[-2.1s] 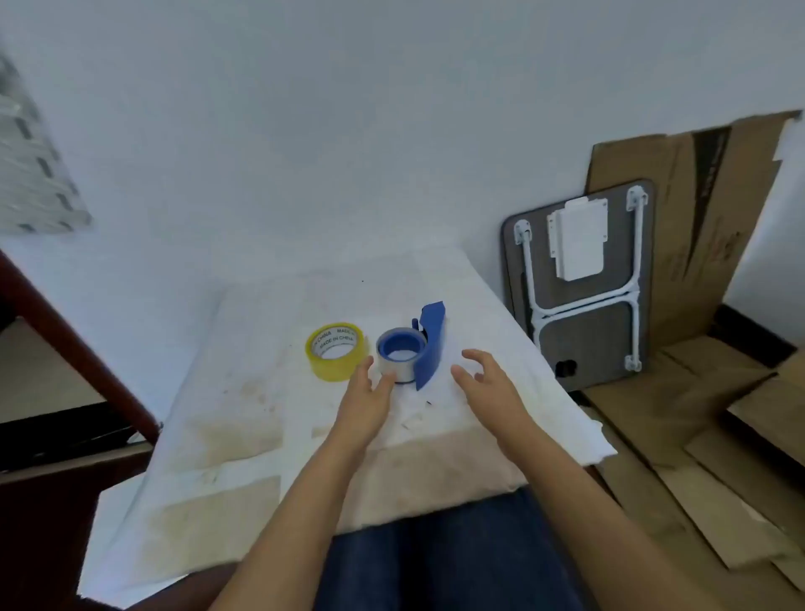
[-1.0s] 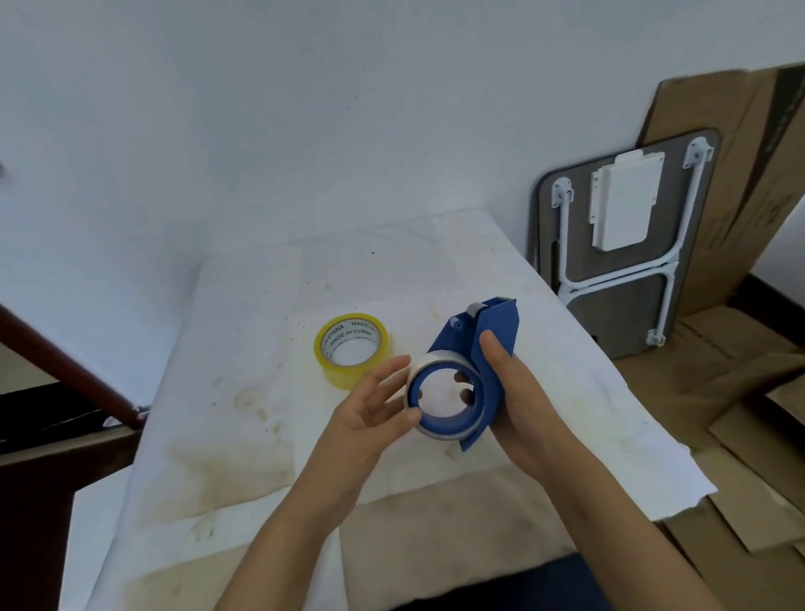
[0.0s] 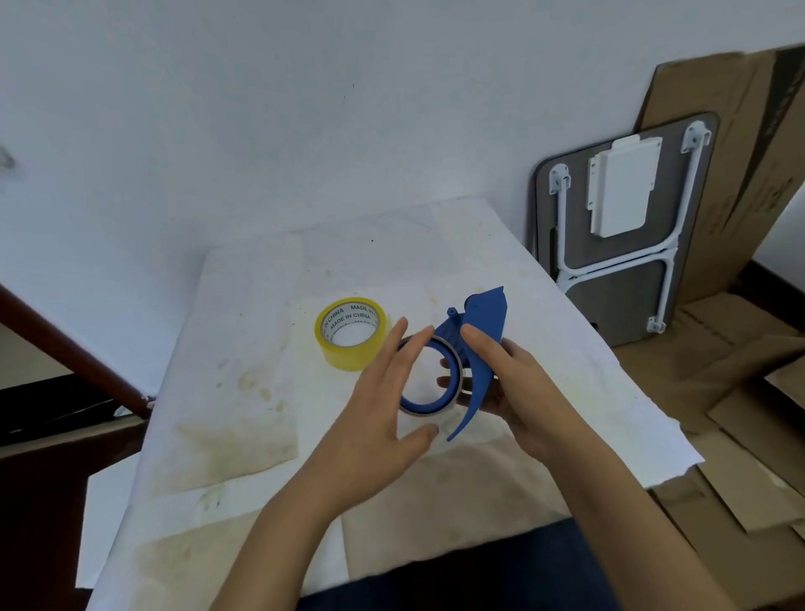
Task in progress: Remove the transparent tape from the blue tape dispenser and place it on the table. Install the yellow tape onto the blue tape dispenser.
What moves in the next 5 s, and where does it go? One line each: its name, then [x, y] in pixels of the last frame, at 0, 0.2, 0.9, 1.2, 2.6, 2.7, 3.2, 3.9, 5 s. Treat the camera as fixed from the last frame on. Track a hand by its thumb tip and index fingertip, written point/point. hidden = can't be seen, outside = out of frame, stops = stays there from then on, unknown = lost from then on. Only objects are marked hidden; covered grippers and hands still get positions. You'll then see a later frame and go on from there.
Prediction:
blue tape dispenser: [468, 354] [467, 349] [464, 356] [470, 355] [441, 348] [449, 349] [473, 357] [466, 370] [466, 375]
transparent tape roll: [426, 375] [424, 373] [422, 379] [427, 370] [274, 349] [265, 348] stops
yellow tape roll: [351, 331] [351, 331] [351, 331] [351, 331] [351, 331] [351, 331] [364, 332] [402, 361] [431, 407]
left hand: [438, 422]/[436, 327] [444, 408]/[424, 314] [435, 418]/[415, 325] [447, 401]/[410, 319] [320, 339]/[277, 280] [357, 339]/[326, 270] [388, 349]/[350, 283] [441, 398]/[387, 311] [415, 378]/[428, 375]
right hand: [461, 334]/[455, 342] [460, 337]/[455, 329] [468, 336]/[463, 325] [476, 331]/[469, 326] [453, 314]/[453, 314] [462, 315]/[465, 317] [494, 328]/[481, 329] [477, 343]/[458, 352] [481, 349]/[454, 348]

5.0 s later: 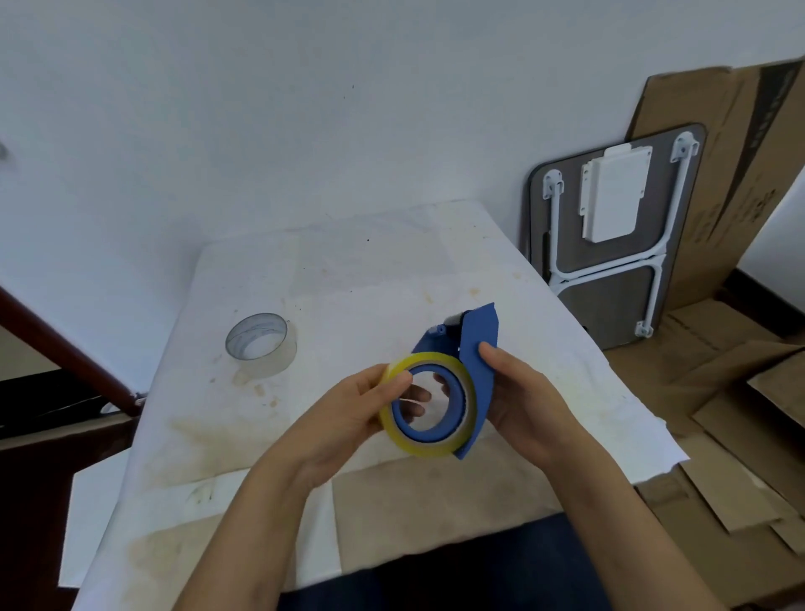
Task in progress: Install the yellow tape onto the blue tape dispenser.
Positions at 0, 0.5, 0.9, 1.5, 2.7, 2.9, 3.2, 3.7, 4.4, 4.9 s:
blue tape dispenser: [460, 372] [425, 338] [411, 324] [419, 331] [414, 330] [421, 330] [434, 336] [442, 352] [443, 364] [448, 368]
yellow tape roll: [426, 403] [414, 385] [412, 375] [416, 382] [412, 380] [417, 381] [428, 388] [433, 400] [438, 412] [428, 412]
left hand: [411, 374]/[423, 371] [422, 381]/[430, 361] [432, 402]/[426, 352] [429, 389]/[431, 353] [428, 389]/[423, 351] [433, 394]/[430, 354] [437, 396]/[443, 362] [443, 402]/[455, 374] [442, 391]/[450, 376] [443, 391]/[453, 386]
right hand: [476, 346]/[450, 345] [474, 324]/[477, 305] [440, 330]/[427, 313] [433, 336]/[433, 322] [427, 343]/[429, 340] [441, 326]/[445, 332] [456, 322]/[460, 325] [465, 325]/[470, 327] [480, 314]/[480, 321] [485, 318]/[477, 325]

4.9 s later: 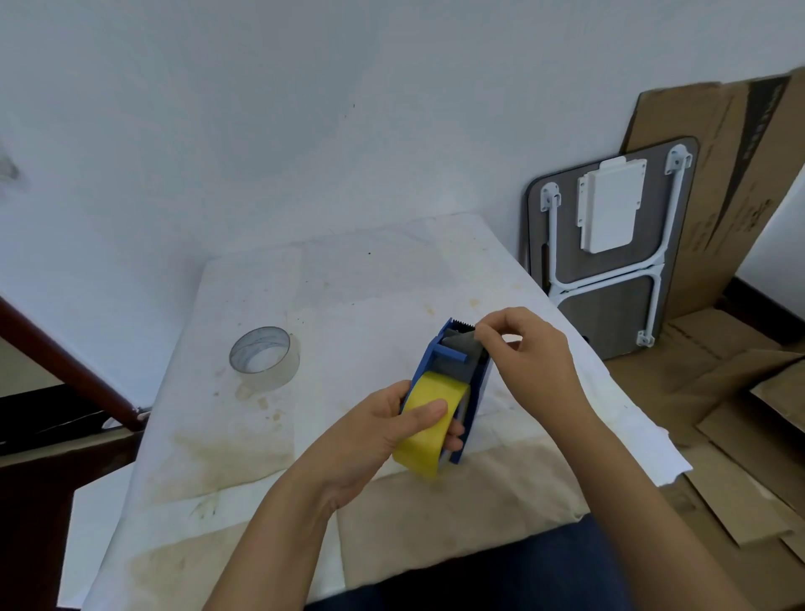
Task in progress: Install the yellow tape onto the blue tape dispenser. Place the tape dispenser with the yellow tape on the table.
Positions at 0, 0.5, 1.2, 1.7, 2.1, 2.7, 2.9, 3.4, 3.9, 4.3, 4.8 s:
blue tape dispenser: [449, 379] [444, 380] [444, 379] [449, 382] [455, 385] [448, 374] [451, 366] [452, 364] [448, 364] [422, 375] [418, 349]
yellow tape roll: [430, 423] [426, 422] [428, 429] [433, 432] [437, 438] [426, 422] [422, 412] [419, 408] [411, 411] [389, 420] hidden
left hand: [445, 402]/[455, 397] [441, 399]/[451, 399] [446, 401]/[445, 396] [447, 405]/[455, 410] [460, 421]/[461, 423] [445, 403]/[450, 411] [426, 374]/[441, 401] [426, 367]/[442, 393] [412, 364]/[425, 398] [375, 342]/[373, 407] [323, 307]/[330, 307]
right hand: [486, 330]/[478, 337] [461, 331]/[468, 335] [462, 321]/[463, 327] [477, 312]/[477, 331] [484, 305]/[485, 328] [490, 308]/[490, 308] [485, 335]/[467, 331] [477, 332]/[461, 326] [466, 326]/[432, 324] [460, 323]/[405, 354] [417, 320]/[416, 347]

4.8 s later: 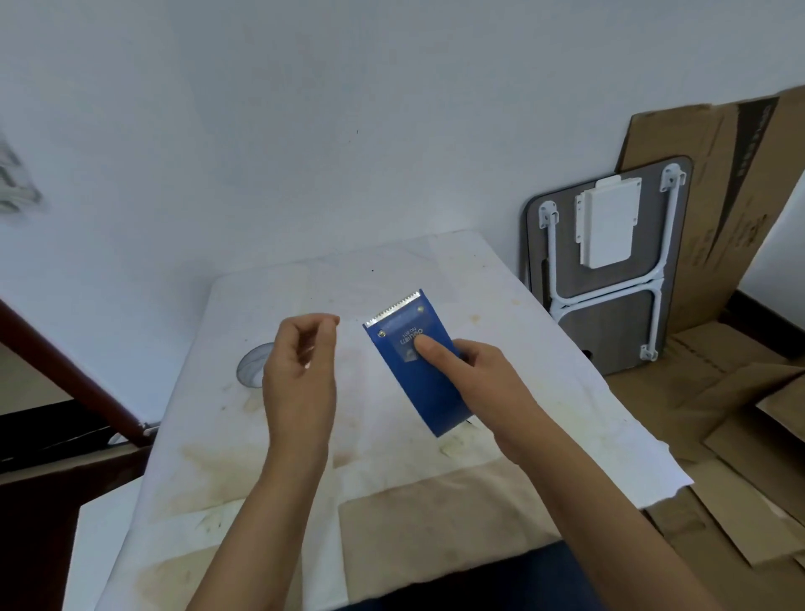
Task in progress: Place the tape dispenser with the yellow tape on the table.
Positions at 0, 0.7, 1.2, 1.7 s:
blue tape dispenser: [419, 363] [418, 364] [415, 302] [410, 298]
left hand: [328, 323]/[334, 323] [394, 345]/[378, 310] [361, 336]/[350, 302] [355, 321]/[352, 299]
right hand: [418, 335]/[417, 361] [406, 351]/[428, 362] [393, 311]/[423, 301] [392, 310]/[419, 294]

